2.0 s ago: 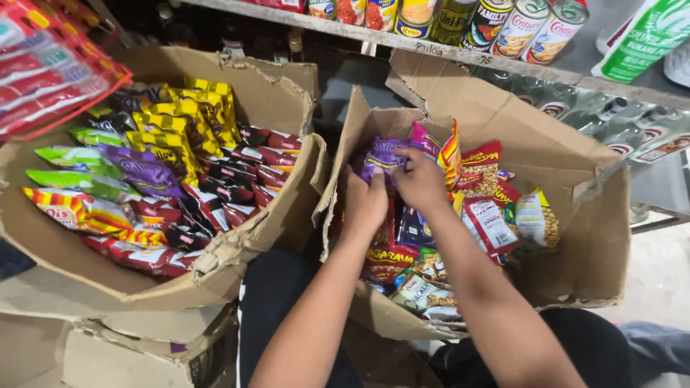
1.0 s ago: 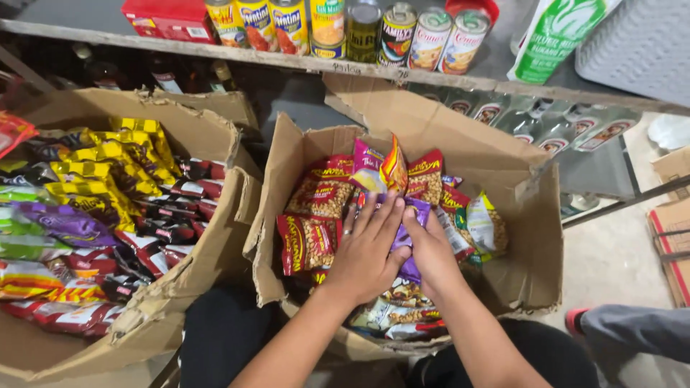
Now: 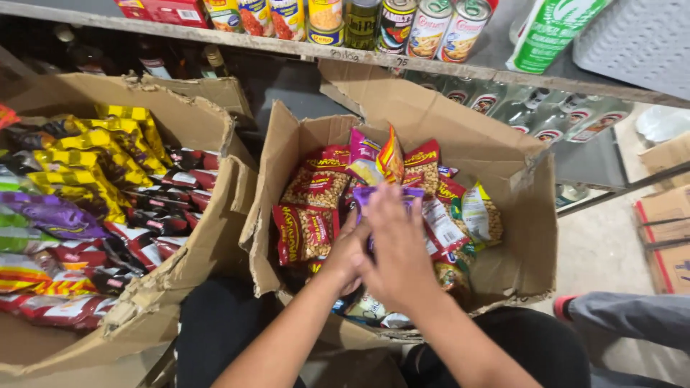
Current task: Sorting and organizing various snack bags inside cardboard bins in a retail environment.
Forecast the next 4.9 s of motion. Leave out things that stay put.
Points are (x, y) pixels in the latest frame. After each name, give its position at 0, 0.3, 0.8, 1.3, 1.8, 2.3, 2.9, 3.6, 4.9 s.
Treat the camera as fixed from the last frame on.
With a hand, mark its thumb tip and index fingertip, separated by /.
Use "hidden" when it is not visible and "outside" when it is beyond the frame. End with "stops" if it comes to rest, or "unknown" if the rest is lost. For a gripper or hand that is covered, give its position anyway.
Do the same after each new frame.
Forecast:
purple Pillows snack bag: (379, 221) (370, 225) (382, 233) (365, 221) (390, 233) (388, 221) (387, 223) (389, 227) (402, 221)
left hand: (366, 208)/(383, 198) (356, 208)/(370, 197) (363, 211)/(359, 222) (368, 221)/(379, 209) (378, 236)/(387, 234) (393, 247)/(379, 209) (345, 208)/(350, 201) (356, 207)/(338, 178) (374, 220)/(381, 200)
right hand: (356, 250)/(383, 194) (365, 236)/(390, 183) (407, 210)/(388, 200) (367, 246)/(379, 200) (422, 205)/(428, 177) (389, 219)/(408, 207) (400, 211)/(413, 206) (408, 216)/(415, 210) (405, 212)/(401, 200)

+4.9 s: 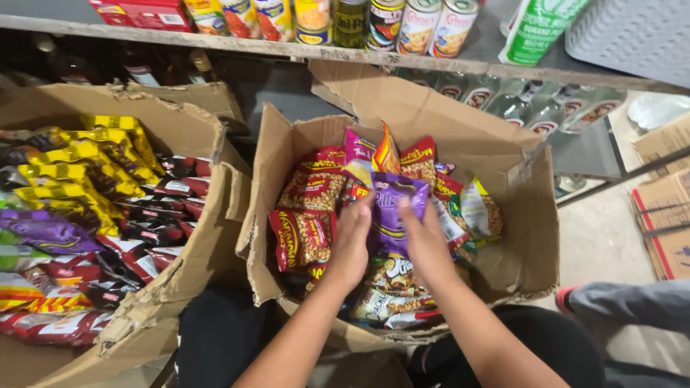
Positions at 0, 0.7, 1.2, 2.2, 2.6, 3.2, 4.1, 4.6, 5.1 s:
purple Pillows snack bag: (397, 211) (375, 213) (262, 189) (47, 264) (65, 251) (57, 253) (55, 260) stops
left hand: (368, 211)/(375, 191) (341, 195)/(357, 197) (158, 207)/(203, 187) outside outside outside outside (67, 212)/(54, 176) (354, 214)/(338, 192)
right hand: (400, 201)/(396, 190) (399, 194)/(395, 197) (262, 182)/(273, 166) outside (26, 282)/(36, 260) (26, 300)/outside (26, 311)/(4, 260) (70, 236)/(19, 183) (392, 215)/(395, 190)

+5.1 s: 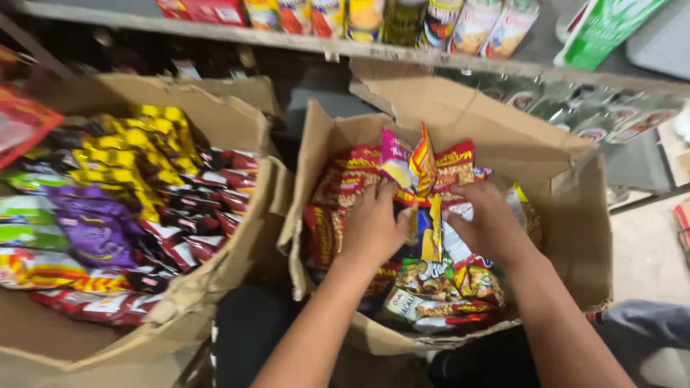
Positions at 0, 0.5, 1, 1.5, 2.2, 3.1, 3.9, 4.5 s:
purple Pillows snack bag: hidden hidden hidden (395, 246) hidden (387, 185) (442, 183) (448, 183)
dark blue Piattos bag: (423, 228) (419, 220) (414, 201) (374, 157) (359, 156) stops
light blue snack bag: hidden hidden hidden (378, 282) (378, 282) (378, 282) (378, 282) (353, 223)
left hand: (411, 209)/(394, 185) (400, 214)/(407, 185) (411, 204)/(381, 165) (351, 159)/(333, 126) (405, 252)/(393, 219) (376, 185)/(366, 168) (441, 263)/(417, 224) (395, 233)/(391, 217)
right hand: (448, 213)/(453, 188) (424, 225)/(437, 204) (419, 211)/(424, 226) (436, 224)/(450, 216) (429, 232)/(421, 206) (428, 191)/(415, 198) (445, 186)/(441, 166) (452, 184)/(451, 165)

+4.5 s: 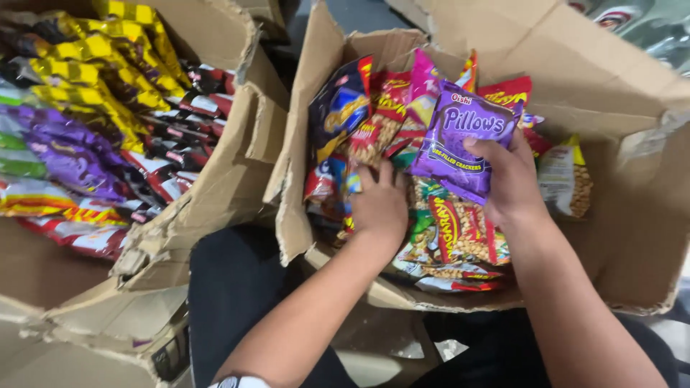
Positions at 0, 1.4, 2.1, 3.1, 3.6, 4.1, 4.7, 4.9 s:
purple Pillows snack bag: (467, 140) (491, 128) (473, 140) (390, 156) (386, 139) (396, 142) (403, 132) (404, 131)
dark blue Piattos bag: (340, 110) (344, 131) (322, 175) stops
pink Magic chips bag: (424, 88) (424, 88) (399, 121) (390, 102) hidden hidden hidden hidden
red Nagaraya nut bag: (507, 92) (507, 92) (507, 92) (507, 92) (449, 96) stops
light blue snack bag: (345, 183) (392, 268) stops
left hand: (397, 194)/(395, 175) (384, 153)/(393, 124) (411, 165)/(381, 130) (392, 149)/(374, 136) (387, 137)/(373, 125) (391, 134)/(382, 123) (400, 126)/(389, 116) (399, 128)/(392, 118)
right hand: (471, 142)/(474, 117) (494, 133)/(506, 105) (473, 144)/(478, 116) (410, 170)/(420, 156) (416, 159)/(435, 123) (476, 137)/(513, 109) (392, 213)/(396, 201) (404, 199)/(397, 174)

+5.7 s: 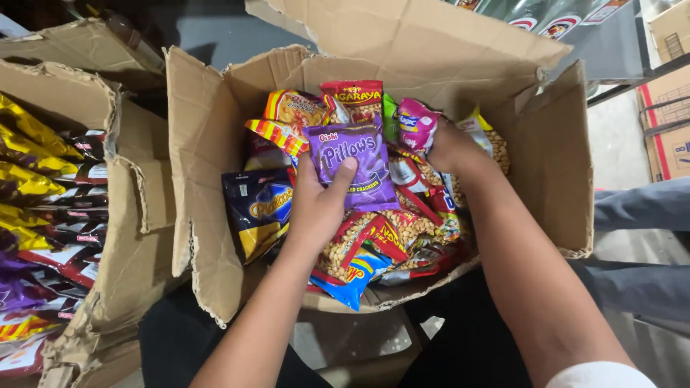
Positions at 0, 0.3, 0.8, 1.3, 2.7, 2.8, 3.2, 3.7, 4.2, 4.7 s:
purple Pillows snack bag: (353, 165) (349, 164) (269, 134) (336, 145) (377, 153) (386, 130) (337, 172) (329, 183) (316, 186) (318, 188)
orange and yellow striped snack bag: (289, 119) (289, 119) (289, 119) (289, 119) (292, 135) (280, 139) (255, 139) stops
magenta Magic cracker packet: (416, 125) (404, 145) (356, 131) stops
small purple snack bag: hidden hidden (393, 162) (347, 218) (347, 218) (347, 218) (340, 230) hidden hidden hidden
left hand: (352, 161)/(337, 150) (348, 160)/(334, 148) (260, 142)/(243, 123) (334, 144)/(324, 123) (319, 163)/(296, 126) (291, 161)/(264, 132) (303, 165)/(309, 149) (303, 166)/(308, 156) (284, 168)/(300, 166) (288, 168)/(301, 167)
right hand: (419, 150)/(411, 119) (435, 151)/(433, 142) (328, 211)/(325, 173) (456, 171)/(494, 109) (393, 134)/(385, 130) (405, 114)/(384, 111) (344, 149)/(336, 130) (340, 171)/(372, 121) (324, 185)/(351, 125) (326, 186)/(352, 130)

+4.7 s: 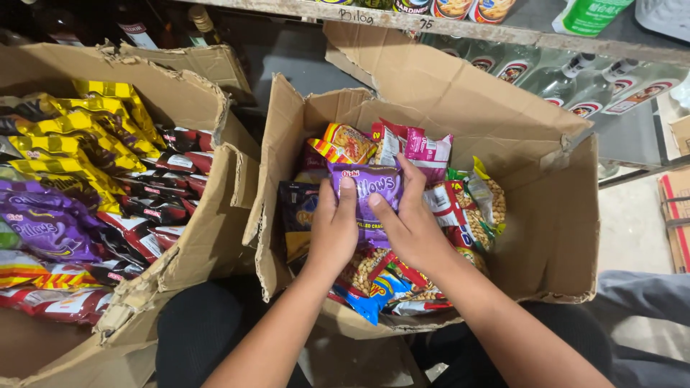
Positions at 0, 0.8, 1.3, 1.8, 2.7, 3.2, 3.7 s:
purple Pillows snack bag: (367, 200) (359, 187) (381, 201) (403, 198) (378, 188) (389, 195) (394, 191)
left hand: (346, 178)/(353, 181) (362, 182)/(364, 178) (359, 179)/(353, 171) (387, 202)/(376, 156) (379, 183)/(381, 169) (380, 177)/(368, 168) (417, 215)/(407, 166)
right hand: (376, 199)/(404, 157) (359, 225)/(363, 163) (412, 183)/(397, 178) (408, 184)/(398, 180) (372, 231)/(378, 170) (439, 174)/(419, 164) (402, 190)/(392, 177)

